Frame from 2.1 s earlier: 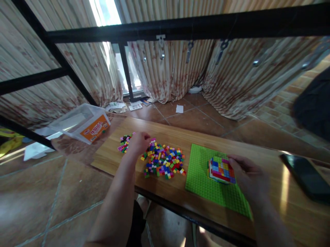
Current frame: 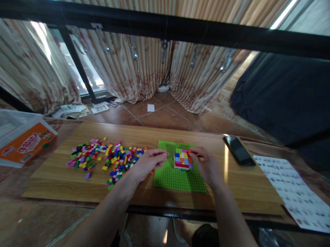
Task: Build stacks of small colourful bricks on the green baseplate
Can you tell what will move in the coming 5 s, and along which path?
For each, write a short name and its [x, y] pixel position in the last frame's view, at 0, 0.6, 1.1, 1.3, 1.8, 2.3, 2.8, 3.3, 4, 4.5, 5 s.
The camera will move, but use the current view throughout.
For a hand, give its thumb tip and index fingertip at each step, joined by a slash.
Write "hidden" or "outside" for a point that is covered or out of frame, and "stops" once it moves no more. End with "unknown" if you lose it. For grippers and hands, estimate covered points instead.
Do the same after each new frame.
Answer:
small blue brick: hidden hidden hidden hidden hidden hidden hidden [124, 145] [165, 157] [188, 152] [184, 152]
left hand: [169, 156]/[170, 157] [168, 157]/[168, 158] [160, 151]/[161, 152] [148, 144]/[149, 144] [107, 135]/[109, 135] [107, 156]/[108, 155] [115, 156]/[114, 158] [124, 149]/[125, 152] [164, 159]/[166, 158] [170, 161]/[173, 151] [174, 166]/[178, 152]
right hand: [191, 153]/[188, 151] [188, 153]/[186, 151] [191, 152]/[191, 147] [200, 146]/[199, 143] [146, 170]/[141, 169] [143, 170]/[139, 170] [144, 169]/[139, 170] [151, 162]/[147, 161] [168, 160]/[164, 157] [191, 154]/[189, 152] [188, 154]/[185, 152]

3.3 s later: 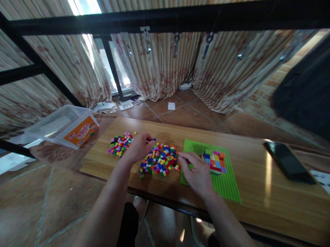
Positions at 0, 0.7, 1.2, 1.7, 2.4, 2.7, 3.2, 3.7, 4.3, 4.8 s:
small blue brick: [154, 139] [197, 155] [222, 153] [216, 152] stops
left hand: [155, 143]/[155, 145] [196, 157]/[198, 156] [200, 160]/[203, 150] [204, 166]/[209, 152] [203, 166]/[208, 153] [203, 167]/[208, 153] [203, 167]/[208, 154] [202, 167]/[208, 153] [212, 170]/[216, 153] [211, 170]/[215, 153]
right hand: [181, 158]/[177, 156] [200, 158]/[195, 155] [226, 155]/[222, 153] [222, 155]/[217, 153] [222, 155]/[218, 153] [222, 155]/[217, 154] [221, 155]/[216, 154] stops

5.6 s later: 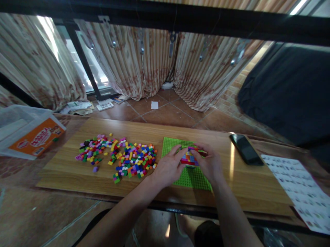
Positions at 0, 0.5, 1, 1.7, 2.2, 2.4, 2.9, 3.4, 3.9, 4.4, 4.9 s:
small lime green brick: hidden hidden hidden hidden hidden hidden hidden hidden hidden [128, 150] [155, 150]
left hand: [184, 165]/[188, 149] [183, 164]/[186, 149] [180, 163]/[185, 150] [181, 165]/[185, 150] [181, 165]/[186, 151] [181, 165]/[185, 150] [181, 165]/[185, 151] [131, 142]/[134, 143] [114, 167]/[110, 164] [129, 156]/[133, 153] [159, 154]/[157, 152]
right hand: [192, 149]/[193, 145] [191, 147]/[188, 147] [190, 146]/[189, 148] [189, 147]/[189, 149] [190, 148]/[189, 149] [189, 148]/[189, 149] [199, 143]/[193, 147] [204, 143]/[200, 145] [202, 143]/[198, 143] [197, 144]/[192, 144] [158, 156]/[158, 152]

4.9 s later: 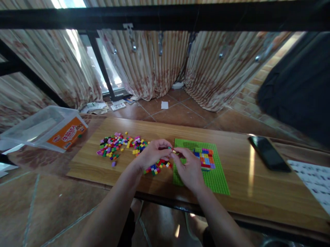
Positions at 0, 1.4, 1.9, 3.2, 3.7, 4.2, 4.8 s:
small yellow brick: [174, 151] hidden [227, 150] [211, 155] hidden hidden hidden
small lime green brick: [170, 148] [164, 146] hidden [172, 147] [174, 147] [184, 149] [198, 153]
left hand: [174, 153]/[172, 150] [163, 148]/[164, 150] [171, 151]/[173, 148] [174, 152]/[176, 149] [175, 153]/[177, 149] [186, 155]/[186, 150] [197, 157]/[201, 156]
right hand: [173, 154]/[172, 151] [219, 145]/[218, 141] [223, 150]/[222, 147] [212, 155]/[211, 155] [211, 154]/[211, 155] [210, 155]/[211, 155] [214, 155]/[212, 155]

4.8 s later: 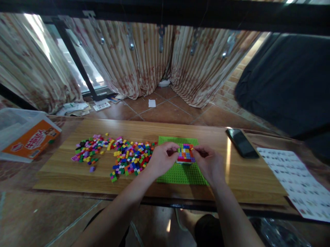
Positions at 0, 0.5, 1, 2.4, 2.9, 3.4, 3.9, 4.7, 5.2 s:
small lime green brick: [179, 150] [190, 151] [190, 150] hidden hidden hidden hidden hidden hidden
left hand: [178, 154]/[181, 152] [188, 154]/[191, 150] [189, 153]/[192, 148] [191, 151]/[190, 154] [190, 151]/[190, 154] [190, 151]/[190, 155] [188, 151]/[190, 153] [188, 152]/[190, 153] [191, 152]/[192, 151]

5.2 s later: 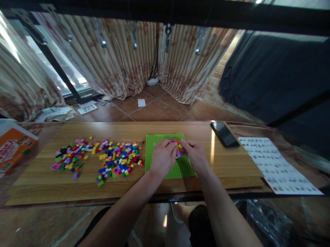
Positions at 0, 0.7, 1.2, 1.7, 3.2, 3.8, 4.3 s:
left hand: [176, 147]/[178, 147] [176, 147]/[178, 147] [176, 147]/[179, 147] [176, 148]/[178, 148] [119, 144]/[125, 143] [121, 151]/[129, 148] [125, 150]/[131, 149]
right hand: [180, 141]/[180, 146] [180, 144]/[179, 144] [180, 144]/[178, 145] [178, 144]/[179, 144] [141, 156]/[139, 157] [136, 156]/[134, 153] [130, 151]/[130, 148]

